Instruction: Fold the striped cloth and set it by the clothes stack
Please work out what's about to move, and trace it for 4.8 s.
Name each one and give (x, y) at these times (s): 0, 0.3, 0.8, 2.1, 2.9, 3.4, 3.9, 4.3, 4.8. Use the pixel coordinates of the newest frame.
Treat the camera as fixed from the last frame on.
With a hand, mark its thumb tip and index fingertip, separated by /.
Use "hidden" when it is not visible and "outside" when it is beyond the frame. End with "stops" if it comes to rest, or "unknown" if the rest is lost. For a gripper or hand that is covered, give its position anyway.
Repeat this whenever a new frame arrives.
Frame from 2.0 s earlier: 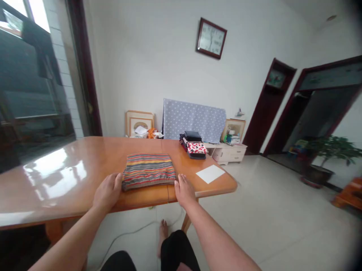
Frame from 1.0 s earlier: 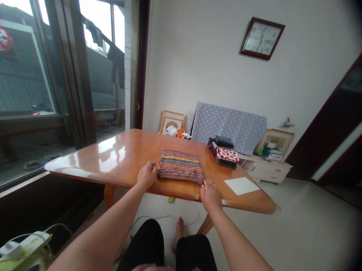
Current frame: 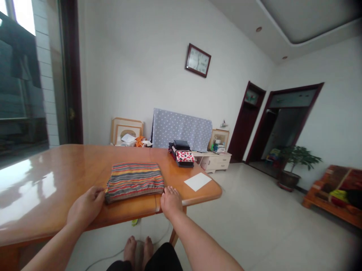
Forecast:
left hand: (105, 190)/(104, 192) (106, 191)/(105, 192) (106, 192)/(105, 193) (104, 189)/(104, 191) (106, 191)/(106, 194) (105, 197)/(109, 192) (111, 207)/(119, 198) (113, 207)/(120, 201) (115, 202)/(119, 201)

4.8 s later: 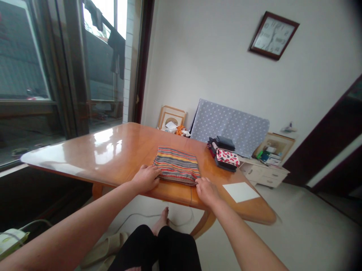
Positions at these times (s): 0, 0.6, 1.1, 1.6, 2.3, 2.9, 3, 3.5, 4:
left hand: (159, 178)/(161, 178) (192, 189)/(193, 179) (189, 179)/(191, 179) (189, 182)/(189, 176) (158, 172)/(163, 169) (155, 183)/(158, 182) (157, 180)/(159, 177) (166, 159)/(166, 161) (165, 152)/(163, 154)
right hand: (199, 185)/(196, 183) (200, 183)/(197, 183) (199, 181)/(195, 178) (194, 180)/(191, 177) (195, 180)/(192, 176) (200, 189)/(196, 189) (200, 186)/(195, 186) (195, 167)/(194, 167) (191, 159)/(191, 161)

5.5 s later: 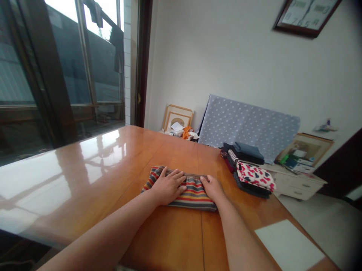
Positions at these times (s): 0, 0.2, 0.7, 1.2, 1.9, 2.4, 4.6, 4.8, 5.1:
left hand: (186, 187)/(188, 180) (186, 187)/(186, 176) (186, 189)/(183, 174) (185, 188)/(183, 175) (176, 179)/(174, 167) (184, 189)/(184, 178) (186, 196)/(183, 174) unknown
right hand: (201, 178)/(201, 182) (201, 176)/(200, 181) (205, 176)/(205, 180) (185, 183)/(187, 174) unknown

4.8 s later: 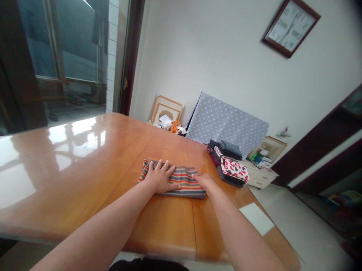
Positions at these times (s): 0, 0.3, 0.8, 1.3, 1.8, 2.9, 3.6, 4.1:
multicolored striped cloth: (173, 181) (174, 180) (171, 178) (165, 179) (173, 180) (194, 219) (196, 226) (198, 232)
right hand: (191, 177)/(192, 176) (192, 178)/(191, 177) (190, 169)/(186, 168) (178, 168)/(174, 167) unknown

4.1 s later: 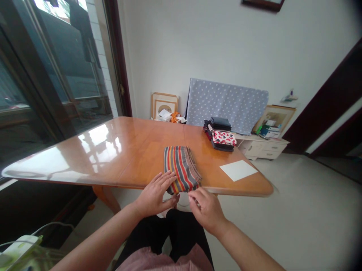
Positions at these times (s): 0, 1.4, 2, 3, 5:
multicolored striped cloth: (181, 169) (181, 169) (177, 166) (176, 162) (178, 154)
left hand: (174, 197)/(179, 178) (170, 190)/(179, 181) (171, 185)/(180, 175) (166, 179)/(178, 170) (168, 139)/(174, 148)
right hand: (192, 198)/(186, 195) (177, 197)/(175, 187) (190, 189)/(182, 170) (190, 172)/(186, 172) (181, 146)/(179, 150)

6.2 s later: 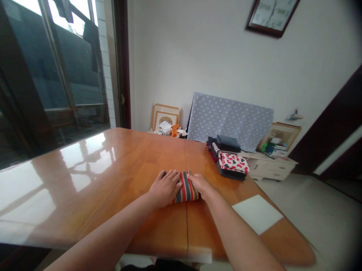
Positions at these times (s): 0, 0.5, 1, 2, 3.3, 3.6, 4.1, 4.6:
multicolored striped cloth: (180, 187) (179, 187) (179, 191) (180, 188) (176, 189) (178, 188) (186, 189) outside
left hand: (180, 185)/(182, 179) (183, 189)/(181, 178) (180, 191)/(178, 178) (180, 190)/(178, 178) (192, 179)/(181, 179) (197, 177)/(190, 177) (201, 185)/(195, 174) (208, 246)/(199, 221)
right hand: (186, 175)/(187, 182) (189, 167)/(187, 170) (178, 178)/(179, 174) (192, 186)/(190, 178) (193, 191)/(198, 178) (192, 192)/(201, 178) (192, 202)/(202, 175) outside/(184, 220)

